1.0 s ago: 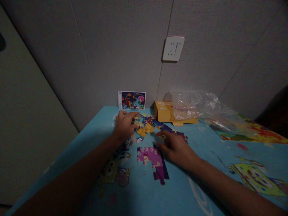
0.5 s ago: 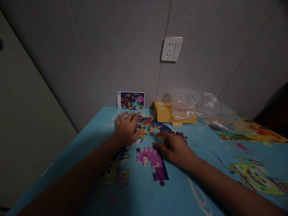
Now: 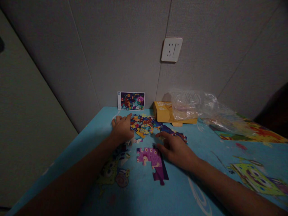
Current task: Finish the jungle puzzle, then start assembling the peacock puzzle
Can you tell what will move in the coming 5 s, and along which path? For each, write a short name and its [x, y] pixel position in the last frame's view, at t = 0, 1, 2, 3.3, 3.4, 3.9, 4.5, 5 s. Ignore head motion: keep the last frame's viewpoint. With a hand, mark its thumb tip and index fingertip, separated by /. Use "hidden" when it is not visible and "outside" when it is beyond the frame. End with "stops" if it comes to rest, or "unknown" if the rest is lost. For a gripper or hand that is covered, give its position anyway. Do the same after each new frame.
teal puzzle piece with yellow leaf: hidden [134, 122] [153, 137] stops
left hand: [131, 130]/[131, 114] [134, 128]/[134, 114] [148, 139]/[156, 124] [150, 137]/[153, 134] stops
right hand: [159, 145]/[155, 138] [159, 145]/[155, 138] [155, 144]/[155, 135] [158, 140]/[159, 145] [159, 140]/[159, 145] [159, 139]/[158, 142] [159, 139]/[154, 136] [161, 138]/[158, 139]

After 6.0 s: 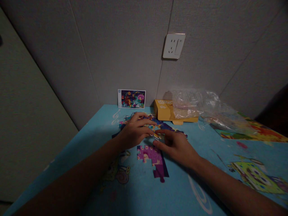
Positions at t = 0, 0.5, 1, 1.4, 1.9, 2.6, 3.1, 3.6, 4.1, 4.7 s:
left hand: [150, 133]/[153, 134] [152, 136]/[153, 138] [153, 143]/[159, 127] [151, 141]/[159, 125] [152, 141]/[158, 125] [150, 141]/[155, 127] [151, 141]/[153, 128] [150, 141]/[151, 127] [150, 144]/[150, 127] [151, 143]/[152, 130]

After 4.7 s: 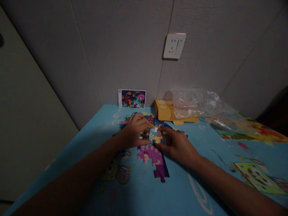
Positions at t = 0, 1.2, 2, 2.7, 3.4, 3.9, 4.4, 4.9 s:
dark blue puzzle piece: hidden hidden hidden hidden [138, 116] [156, 129] [156, 132] [144, 116]
left hand: [151, 143]/[153, 129] [153, 142]/[154, 129] [134, 120]/[129, 110] [143, 129]/[145, 120] [138, 119]/[137, 110] [153, 138]/[157, 120] [149, 132]/[152, 131] [138, 117]/[139, 118]
right hand: [158, 143]/[156, 131] [158, 142]/[157, 130] [159, 139]/[158, 133] [159, 140]/[157, 135] [159, 141]/[157, 136] [158, 138]/[158, 137] [162, 134]/[163, 140] [160, 134]/[161, 139]

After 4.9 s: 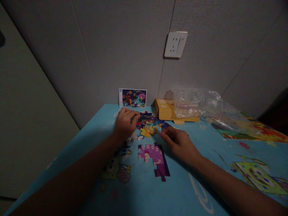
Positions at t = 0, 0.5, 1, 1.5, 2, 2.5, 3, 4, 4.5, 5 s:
red and orange puzzle piece: hidden hidden hidden hidden [137, 123] [137, 123] [137, 121] [154, 128] [156, 132] [156, 132]
left hand: [139, 116]/[140, 117] [136, 116]/[136, 112] [134, 120]/[131, 116] [123, 118]/[123, 114] [134, 120]/[133, 115] [137, 122]/[136, 120] [136, 121]/[135, 119] [148, 128]/[148, 127] [152, 134]/[150, 132] [151, 132]/[149, 130]
right hand: [161, 134]/[161, 139] [161, 136]/[161, 140] [161, 137]/[161, 141] [161, 137]/[162, 141] [161, 137]/[161, 142] [161, 138]/[161, 142] [161, 137]/[161, 142] [160, 137]/[159, 131] [160, 135]/[162, 141] [161, 134]/[164, 142]

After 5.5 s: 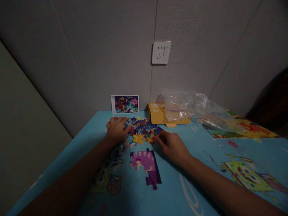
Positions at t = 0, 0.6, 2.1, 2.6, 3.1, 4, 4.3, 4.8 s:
teal and magenta puzzle piece: hidden hidden hidden hidden hidden [124, 127] [133, 127] hidden
left hand: [131, 126]/[130, 120] [134, 129]/[131, 126] [121, 130]/[117, 128] [117, 124]/[117, 123] [122, 132]/[118, 130] [128, 129]/[124, 125] [132, 131]/[129, 124] [133, 139]/[134, 130]
right hand: [155, 137]/[156, 141] [154, 136]/[154, 135] [154, 141]/[154, 139] stops

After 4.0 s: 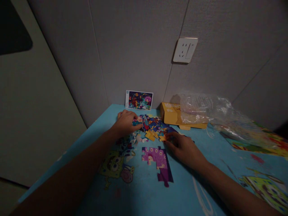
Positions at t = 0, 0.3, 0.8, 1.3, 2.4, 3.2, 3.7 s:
teal and magenta puzzle piece: [137, 122] [146, 123] hidden hidden hidden hidden hidden
teal puzzle piece with pink patch: hidden hidden hidden hidden [140, 126] [141, 126] [162, 140]
left hand: [141, 125]/[137, 120] [145, 127]/[143, 120] [145, 135]/[146, 127] [143, 119]/[146, 115] [141, 130]/[142, 123] [141, 127]/[141, 126] [159, 138]/[161, 131]
right hand: [168, 141]/[165, 138] [168, 141]/[166, 138] [168, 141]/[165, 138] [168, 141]/[165, 138] [167, 141]/[165, 138] [166, 142]/[164, 139] [161, 148]/[158, 133]

